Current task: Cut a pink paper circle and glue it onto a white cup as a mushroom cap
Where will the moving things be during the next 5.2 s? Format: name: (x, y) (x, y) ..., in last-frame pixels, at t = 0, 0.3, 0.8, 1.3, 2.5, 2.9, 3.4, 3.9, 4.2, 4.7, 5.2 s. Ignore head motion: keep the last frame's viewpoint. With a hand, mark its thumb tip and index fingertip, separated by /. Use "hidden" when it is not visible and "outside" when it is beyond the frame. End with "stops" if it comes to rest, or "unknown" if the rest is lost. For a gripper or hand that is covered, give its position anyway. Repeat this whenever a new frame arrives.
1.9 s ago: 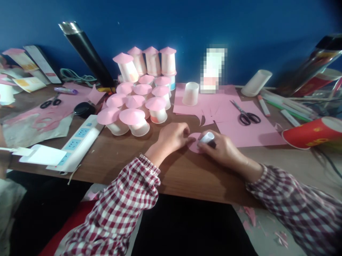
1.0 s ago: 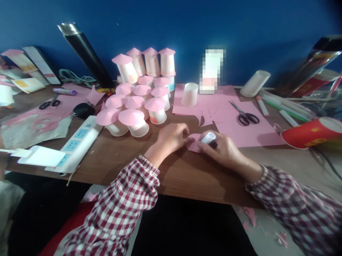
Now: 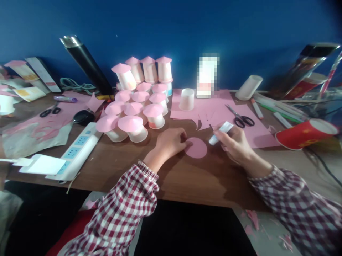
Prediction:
white glue stick: (221, 132) (247, 107) (257, 109) hidden (293, 89) outside outside outside outside outside (332, 64)
small clear glue stick cap: hidden hidden (181, 132) (188, 128) (178, 130) (183, 124) hidden hidden hidden hidden hidden
white paper cup: (187, 99) (187, 99) (187, 99) (187, 99) (187, 99) (187, 99) (187, 99) (187, 98) (187, 100) (181, 118) (181, 120)
left hand: (192, 143)/(185, 139) (191, 141)/(186, 139) (184, 133)/(190, 125) (193, 131)/(188, 125) (179, 133)/(180, 123) (186, 123)/(188, 119) (233, 116)/(230, 112) (198, 97)/(190, 78) (193, 98)/(187, 87) (184, 121)/(179, 101) (186, 136)/(192, 132)
right hand: (214, 131)/(214, 133) (236, 113)/(239, 106) (241, 113)/(242, 110) (208, 133)/(205, 128) (227, 118)/(224, 118) (233, 113)/(230, 114) (260, 104)/(255, 105) (252, 107)/(249, 106) (249, 108)/(246, 107) (234, 114)/(231, 112) (231, 116)/(229, 110)

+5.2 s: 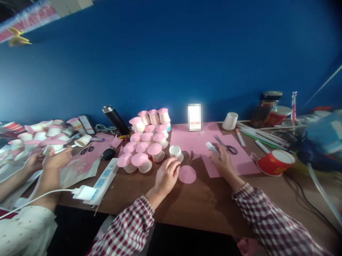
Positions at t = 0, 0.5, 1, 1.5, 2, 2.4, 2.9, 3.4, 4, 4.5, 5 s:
pink paper circle: (187, 174) (187, 174) (186, 176) (188, 177) (188, 178) (190, 168) (191, 164) (188, 163) (189, 160) stops
white glue stick: (212, 148) (215, 153) (206, 160) (206, 160) (206, 160) (206, 160) (206, 160) (206, 160) hidden hidden hidden
left hand: (177, 168)/(182, 164) (178, 177)/(181, 171) (178, 178)/(180, 171) (179, 179)/(181, 172) (178, 178)/(180, 175) (186, 173)/(185, 169) (186, 165)/(184, 167) (183, 166)/(182, 166) (186, 164)/(186, 164) (188, 163)/(188, 164) (188, 162)/(188, 162)
right hand: (211, 150)/(211, 144) (215, 153)/(215, 151) (196, 171)/(194, 168) (193, 173)/(192, 169) (191, 171)/(191, 169) (193, 161)/(193, 159) (195, 160)/(194, 157) (193, 164)/(194, 165) (194, 161)/(195, 164) (196, 158)/(197, 161) (195, 158)/(198, 161)

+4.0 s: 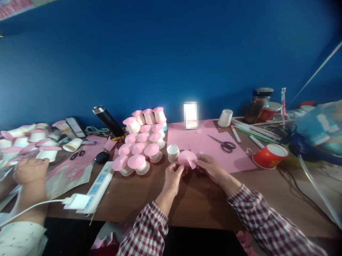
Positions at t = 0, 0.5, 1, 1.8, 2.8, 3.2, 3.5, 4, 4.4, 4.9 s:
pink paper circle: (188, 159) (190, 159) (190, 158) (190, 158) (193, 163) (192, 163) (192, 165) stops
left hand: (185, 164)/(185, 163) (188, 163)/(187, 163) (187, 161)/(187, 161) (187, 161)/(187, 162) (195, 170)/(189, 163) stops
right hand: (194, 160)/(194, 162) (195, 157)/(196, 159) (194, 157)/(197, 159) (194, 157)/(196, 160) (194, 157)/(193, 154) stops

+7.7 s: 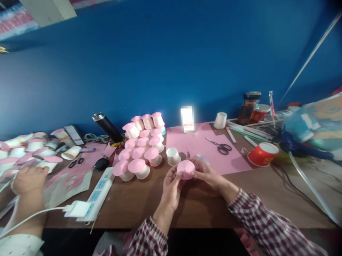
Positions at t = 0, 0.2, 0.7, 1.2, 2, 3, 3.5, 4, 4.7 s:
pink paper circle: (186, 169) (185, 175) (185, 192) (186, 197) (188, 165) (196, 162) (194, 162) (193, 160) (190, 157)
black-handled scissors: (220, 146) (220, 146) (220, 146) (220, 146) (215, 144) (220, 146) (223, 139) (212, 147) (206, 161)
left hand: (181, 172)/(178, 165) (182, 180)/(179, 170) (183, 187)/(182, 180) (186, 192)/(184, 185) (187, 164)/(187, 161) (195, 160)/(194, 156) (194, 160)/(193, 157) (193, 158)/(193, 156) (188, 155)/(187, 154)
right hand: (191, 171)/(187, 161) (192, 177)/(188, 167) (193, 180)/(187, 175) (191, 189)/(191, 180) (215, 145)/(215, 153) (223, 148)/(222, 146) (223, 143)/(220, 139) (208, 152)/(207, 147) (204, 165)/(199, 159)

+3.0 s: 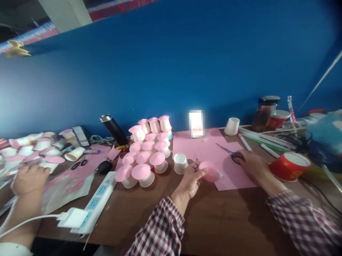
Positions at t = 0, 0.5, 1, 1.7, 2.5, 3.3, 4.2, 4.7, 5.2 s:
pink paper circle: (209, 171) (206, 171) (204, 169) (202, 165) (201, 167) (203, 169) stops
black-handled scissors: (232, 154) (236, 147) (225, 155) (220, 171) (219, 174) stops
left hand: (208, 168)/(205, 164) (206, 168)/(204, 165) (205, 166)/(204, 164) (199, 162)/(198, 161) (200, 162)/(201, 164) (202, 163)/(202, 165) stops
right hand: (237, 156)/(236, 154) (238, 150)/(234, 146) (223, 160)/(220, 154) (220, 175)/(212, 168) (222, 179)/(211, 176) (221, 179)/(213, 179) stops

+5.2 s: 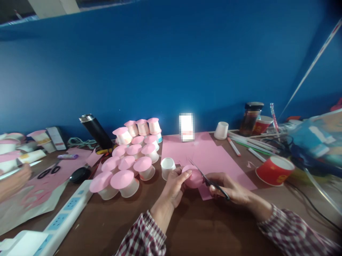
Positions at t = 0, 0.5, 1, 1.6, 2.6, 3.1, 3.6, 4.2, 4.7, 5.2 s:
black-handled scissors: (207, 181) (208, 181) (208, 182) (207, 181) (208, 181) (208, 181) (209, 181) (220, 160) stops
right hand: (210, 187)/(203, 188) (209, 187)/(202, 187) (209, 187)/(202, 187) (209, 187)/(201, 185) (209, 187)/(201, 184) (209, 188)/(201, 184) (209, 188)/(203, 185) (218, 166)/(222, 161) (222, 162)/(225, 151) (228, 160)/(225, 151)

